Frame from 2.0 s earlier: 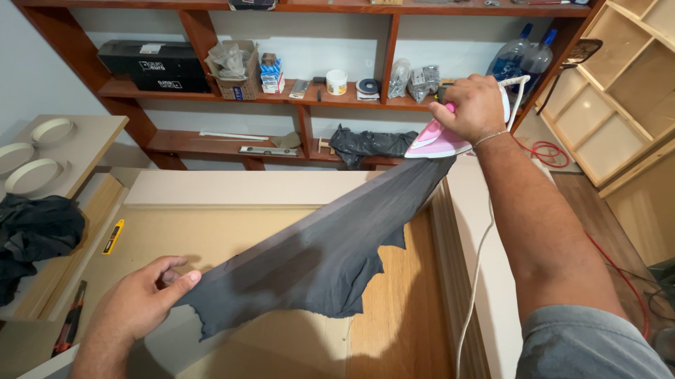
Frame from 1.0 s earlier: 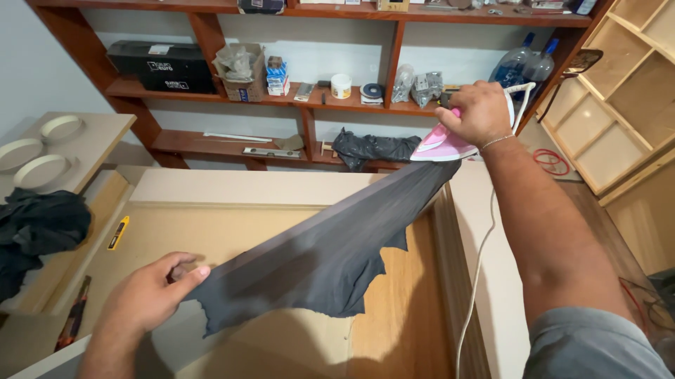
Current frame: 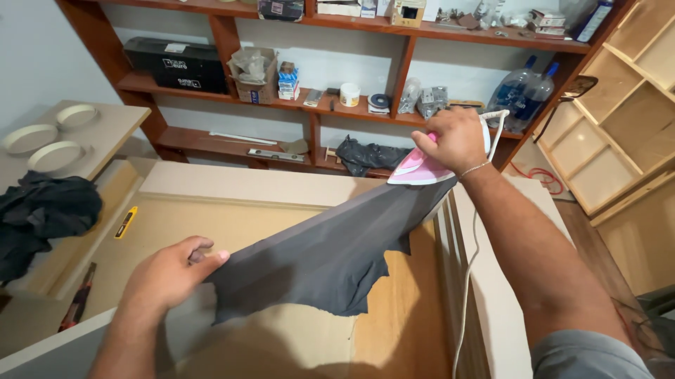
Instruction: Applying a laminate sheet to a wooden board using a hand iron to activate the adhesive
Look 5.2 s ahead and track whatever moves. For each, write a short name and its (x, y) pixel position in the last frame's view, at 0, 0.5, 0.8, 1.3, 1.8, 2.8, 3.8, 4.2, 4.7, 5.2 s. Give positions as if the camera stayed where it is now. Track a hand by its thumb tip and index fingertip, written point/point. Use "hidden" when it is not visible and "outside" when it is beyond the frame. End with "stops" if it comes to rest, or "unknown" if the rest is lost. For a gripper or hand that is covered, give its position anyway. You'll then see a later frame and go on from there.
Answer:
pink and white clothes iron: (432, 160) (414, 169) (398, 176) (359, 190) (303, 215) (269, 233) (253, 241) (330, 208) (400, 169) (444, 145)
left hand: (222, 253)/(211, 248) (226, 254)/(213, 247) (224, 254)/(213, 246) (220, 249)/(211, 247) (212, 239)/(211, 238) (193, 233)/(202, 232) (198, 234)/(206, 234) (217, 255)/(206, 238) (216, 248)/(211, 238) (220, 247)/(214, 262)
right hand: (416, 134)/(427, 137) (393, 141)/(414, 144) (375, 148)/(397, 150) (334, 160)/(360, 164) (275, 184)/(300, 184) (236, 203)/(269, 202) (223, 212)/(255, 212) (304, 180)/(331, 179) (376, 143)/(399, 146) (427, 119)/(443, 125)

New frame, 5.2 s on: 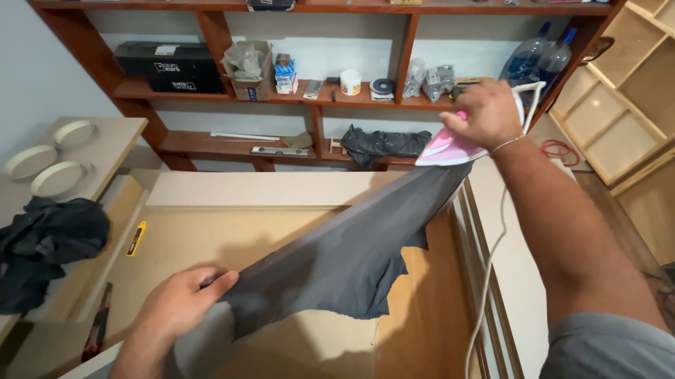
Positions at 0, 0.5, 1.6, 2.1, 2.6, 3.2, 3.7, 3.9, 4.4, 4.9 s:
pink and white clothes iron: (462, 139) (475, 132) (334, 214) (259, 259) (291, 244) (381, 186) (434, 154) (452, 144) (474, 129) (477, 131)
left hand: (235, 272)/(230, 286) (237, 273)/(232, 283) (222, 270)/(231, 267) (207, 256)/(223, 253) (225, 266)/(225, 256) (233, 271)/(221, 257) (237, 274)/(222, 263) (236, 275)/(222, 264) (237, 277)/(224, 267) (238, 276)/(226, 268)
right hand: (442, 112)/(459, 117) (459, 105)/(474, 110) (301, 188)/(330, 186) (214, 238)/(249, 229) (248, 221)/(282, 212) (352, 161)/(380, 158) (410, 128)/(436, 128) (427, 119)/(444, 118) (456, 103)/(472, 103) (460, 105)/(478, 108)

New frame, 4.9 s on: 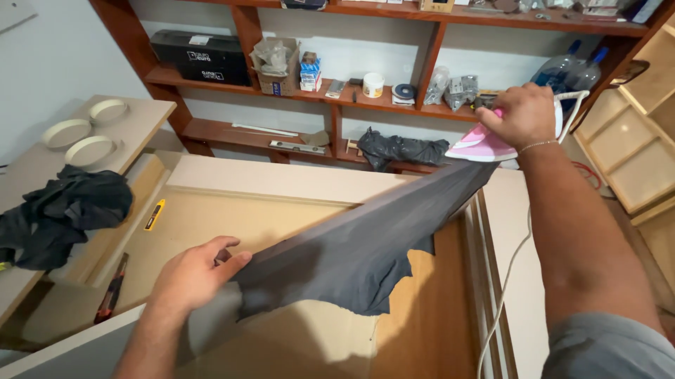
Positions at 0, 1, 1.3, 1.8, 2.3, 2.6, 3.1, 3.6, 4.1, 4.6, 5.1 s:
pink and white clothes iron: (494, 138) (390, 183) (342, 203) (275, 232) (287, 229) (327, 212) (397, 178) (451, 152) (482, 136) (487, 136) (460, 153)
left hand: (248, 252)/(237, 245) (244, 248)/(238, 238) (231, 237)/(237, 230) (218, 223)/(235, 222) (226, 226)/(234, 224) (236, 233)/(235, 226) (246, 249)/(233, 233) (250, 251)/(234, 235) (248, 249)/(234, 238) stops
right hand: (480, 110)/(498, 115) (363, 156)/(391, 156) (312, 176)/(341, 177) (234, 206)/(268, 201) (247, 205)/(280, 198) (294, 184)/(325, 182) (370, 150)/(396, 149) (430, 122)/(452, 126) (463, 108)/(485, 111) (473, 107)/(491, 113) (438, 125)/(456, 125)

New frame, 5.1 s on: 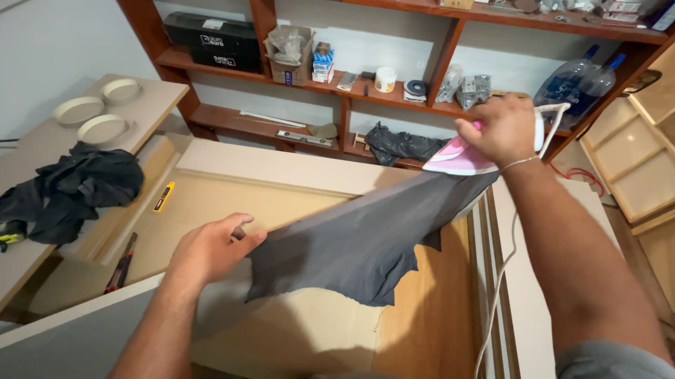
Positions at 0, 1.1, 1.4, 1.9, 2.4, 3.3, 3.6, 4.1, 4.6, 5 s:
pink and white clothes iron: (475, 151) (309, 212) (279, 225) (335, 212) (295, 230) (484, 152) (518, 136) (490, 146) (418, 173) (342, 206)
dark gray pressing cloth: (361, 238) (361, 238) (361, 238) (361, 238) (361, 238) (361, 239) (365, 239) (363, 241) (362, 249) (357, 253)
left hand: (259, 237)/(248, 222) (230, 206)/(240, 198) (219, 203)/(225, 185) (223, 205)/(239, 194) (247, 226)/(258, 221) (262, 260)/(252, 259) (264, 262)/(249, 256) (265, 266)/(250, 270) (267, 268)/(262, 239) (267, 270)/(246, 207)
right hand: (455, 122)/(473, 123) (275, 179)/(305, 180) (237, 197)/(269, 192) (310, 185)/(341, 185) (263, 207)/(297, 204) (464, 125)/(484, 126) (501, 107)/(525, 117) (461, 117)/(469, 120) (386, 152)/(402, 148) (299, 181)/(325, 174)

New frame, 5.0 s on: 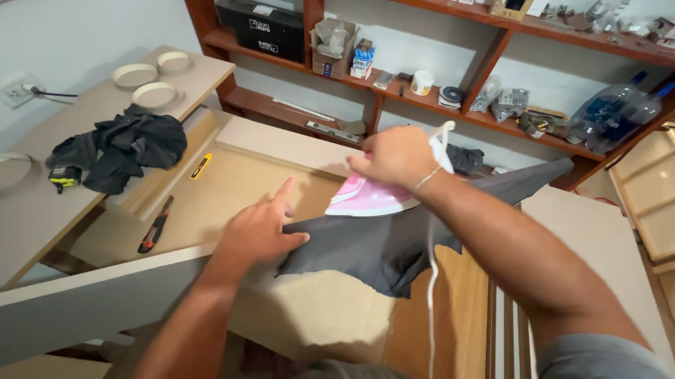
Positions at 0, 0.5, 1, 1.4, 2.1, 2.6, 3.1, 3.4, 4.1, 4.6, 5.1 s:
pink and white clothes iron: (381, 191) (347, 201) (464, 178) (530, 159) (571, 149) (569, 150) (578, 183) (476, 272) (468, 291) stops
dark gray pressing cloth: (386, 240) (387, 245) (409, 225) (421, 217) (432, 210) (431, 211) (426, 211) (436, 209) (442, 207) (453, 210) (431, 219)
left hand: (305, 240)/(291, 180) (302, 242)/(291, 174) (302, 233)/(295, 232) (304, 233)/(291, 230) (296, 234)/(284, 240) (298, 234)/(285, 241) (301, 231)/(288, 232) (298, 220)/(292, 228) (291, 224)/(286, 221) (297, 221)/(286, 220) (290, 219)/(282, 216)
right hand: (345, 161)/(368, 160) (314, 173)/(342, 173) (434, 152)/(457, 157) (510, 130)/(524, 146) (552, 124)/(566, 134) (549, 126)/(567, 136) (608, 158)/(604, 183) (492, 251)/(479, 266) (490, 291)/(481, 297) (551, 188)/(530, 191) (555, 171)/(553, 173)

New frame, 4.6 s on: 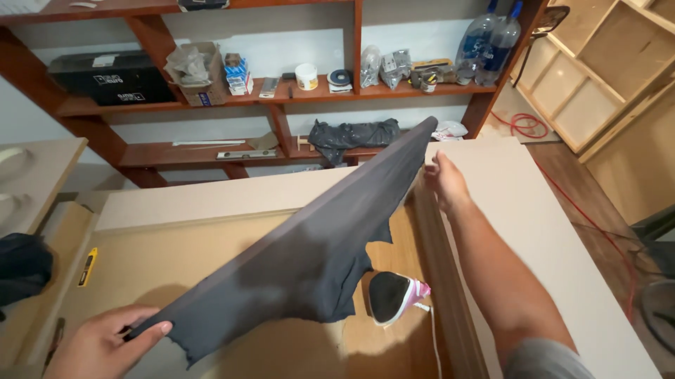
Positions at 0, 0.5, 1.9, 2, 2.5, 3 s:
left hand: (168, 320)/(161, 319) (160, 320)/(158, 314) (157, 327)/(148, 321) (155, 330)/(150, 324) stops
right hand: (441, 152)/(428, 158) (443, 130)/(441, 133) (431, 104)/(425, 102) (421, 102)/(419, 101) (420, 117)/(427, 127) (412, 107)/(413, 115)

